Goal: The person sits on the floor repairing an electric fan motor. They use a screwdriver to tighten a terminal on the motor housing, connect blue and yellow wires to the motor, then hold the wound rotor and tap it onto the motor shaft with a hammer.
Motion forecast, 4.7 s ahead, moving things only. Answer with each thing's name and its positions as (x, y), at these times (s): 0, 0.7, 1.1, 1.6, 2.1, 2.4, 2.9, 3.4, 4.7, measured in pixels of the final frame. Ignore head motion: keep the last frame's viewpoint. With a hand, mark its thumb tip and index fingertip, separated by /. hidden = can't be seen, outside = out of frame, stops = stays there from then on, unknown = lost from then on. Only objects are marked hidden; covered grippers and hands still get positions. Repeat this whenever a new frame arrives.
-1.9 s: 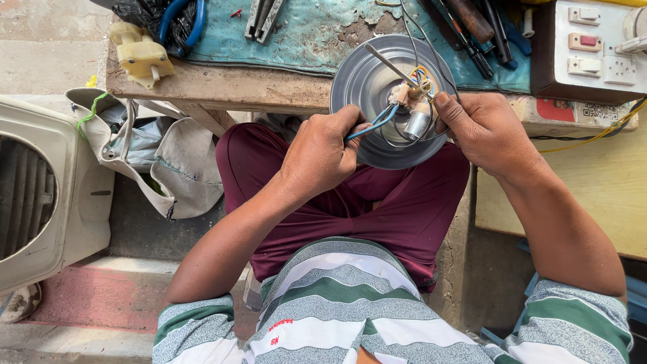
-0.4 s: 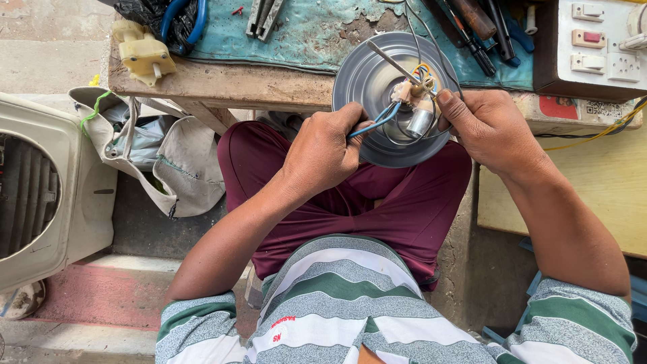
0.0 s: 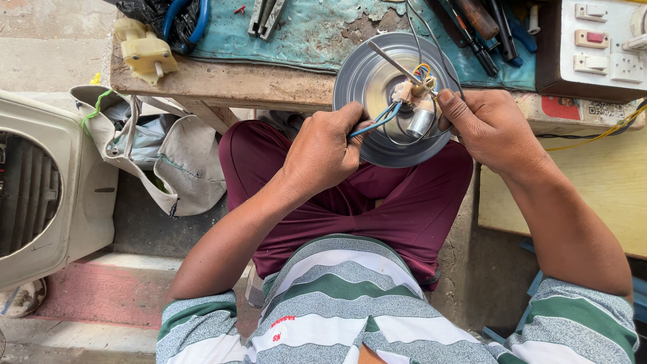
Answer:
grey ceiling fan motor: (396, 99) (395, 100) (394, 100) (394, 100) (393, 101) (385, 104) (376, 112) (371, 123) (368, 26)
yellow and blue test lead wires: (372, 123) (372, 123) (371, 125) (371, 124) (369, 125) (332, 132) (270, 141) (291, 134) (312, 127)
left hand: (366, 129)/(362, 125) (366, 129)/(361, 127) (366, 129)/(359, 127) (367, 128)/(360, 127) (364, 130)/(359, 127) (329, 140)/(324, 143) (266, 132)/(283, 141) (291, 122)/(307, 144) (316, 124)/(331, 133)
right hand: (444, 92)/(444, 130) (443, 94)/(440, 129) (442, 95)/(441, 130) (442, 94)/(441, 130) (441, 95)/(439, 130) (434, 95)/(436, 131) (433, 105)/(437, 138) (436, 108)/(426, 130) outside/(449, 21)

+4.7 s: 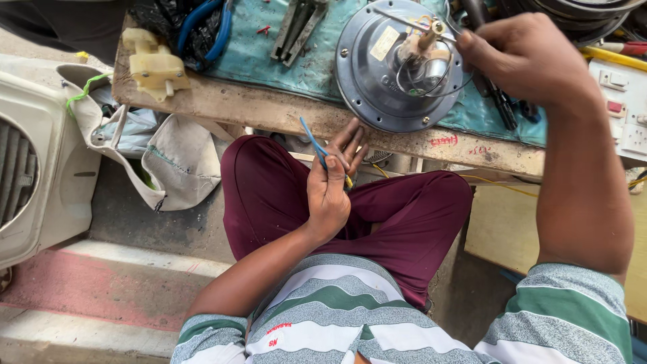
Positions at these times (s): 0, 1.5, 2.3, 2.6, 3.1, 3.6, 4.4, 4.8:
yellow and blue test lead wires: (326, 160) (366, 206) (302, 288) (373, 275) (462, 300) (589, 300) (587, 287) (533, 209)
left hand: (331, 159)/(344, 168) (369, 208)/(373, 215) (176, 310)/(223, 329) (173, 211)/(195, 215) (338, 190)/(347, 197) (452, 216)/(460, 219) (476, 270)/(462, 283) (408, 227)/(403, 218)
right hand: (468, 42)/(479, 67) outside (389, 203)/(392, 196) (548, 244)/(576, 234) outside outside (624, 166)/(637, 146) unknown

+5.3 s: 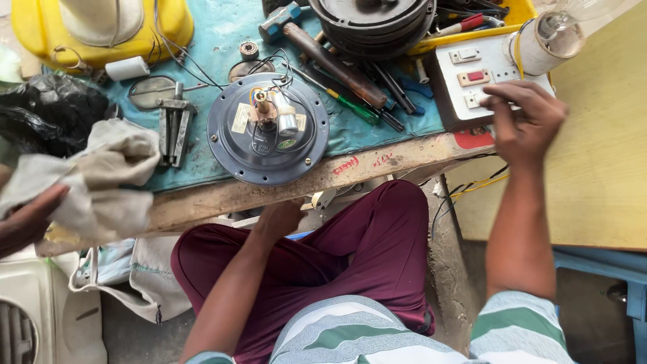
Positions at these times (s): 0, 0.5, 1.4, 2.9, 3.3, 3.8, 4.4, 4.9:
left hand: (310, 213)/(305, 203) (313, 220)/(308, 212) (311, 216)/(303, 209) (314, 217)/(304, 208) (322, 215)/(320, 206) (316, 209)/(318, 194) (314, 217)/(322, 202) (314, 218)/(325, 202)
right hand: (497, 93)/(488, 91) (356, 245)/(344, 236) (317, 208)/(318, 199) (320, 209)/(322, 200) (322, 207)/(321, 201) (319, 209)/(315, 198) (320, 210)/(322, 200) (321, 210)/(320, 201)

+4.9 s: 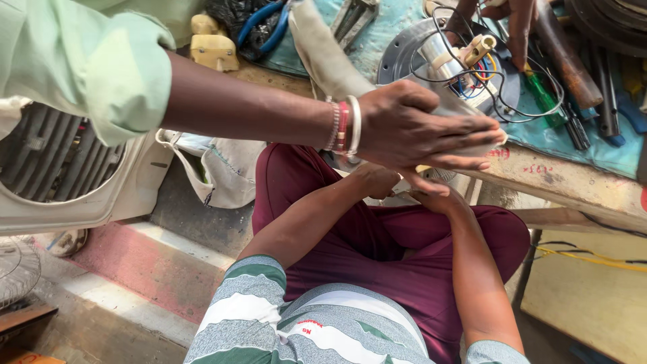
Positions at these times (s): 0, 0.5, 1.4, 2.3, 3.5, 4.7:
left hand: (395, 195)/(414, 187) (426, 193)/(467, 161) (415, 198)/(420, 179) (390, 202)/(388, 190) (437, 140)/(477, 119) (386, 206)/(387, 189)
right hand: (406, 192)/(408, 184) (403, 190)/(407, 182) (406, 194)/(409, 187) (406, 194)/(412, 189) (391, 188)/(393, 179) (389, 195)/(407, 167)

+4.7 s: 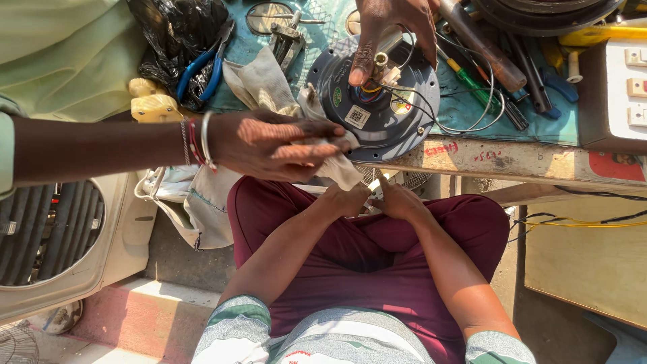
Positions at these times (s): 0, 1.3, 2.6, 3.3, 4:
left hand: (367, 214)/(366, 197) (365, 210)/(362, 195) (368, 201)/(370, 189) (391, 164)/(404, 167) (397, 167)/(399, 170)
right hand: (368, 203)/(379, 172) (366, 201)/(370, 184) (366, 194)/(370, 176) (398, 156)/(377, 154) (399, 162)/(380, 163)

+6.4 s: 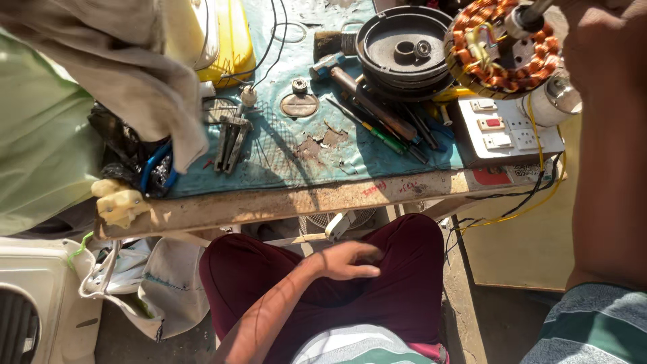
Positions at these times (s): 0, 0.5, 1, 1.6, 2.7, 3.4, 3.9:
copper-wound rotor with shaft: (502, 45) (350, 176) (325, 138) (324, 142) (327, 137) stops
left hand: (376, 270)/(383, 248) (300, 144)/(340, 126) (301, 130)/(304, 116) (312, 142)/(297, 125) (321, 138)/(298, 119) (324, 137)/(299, 124) (326, 131)/(294, 119)
right hand: outside (375, 144)/(372, 137) (344, 108)/(338, 97) (336, 154)/(336, 145) (341, 154)/(337, 146) (354, 168)/(342, 152) (354, 156)/(347, 148)

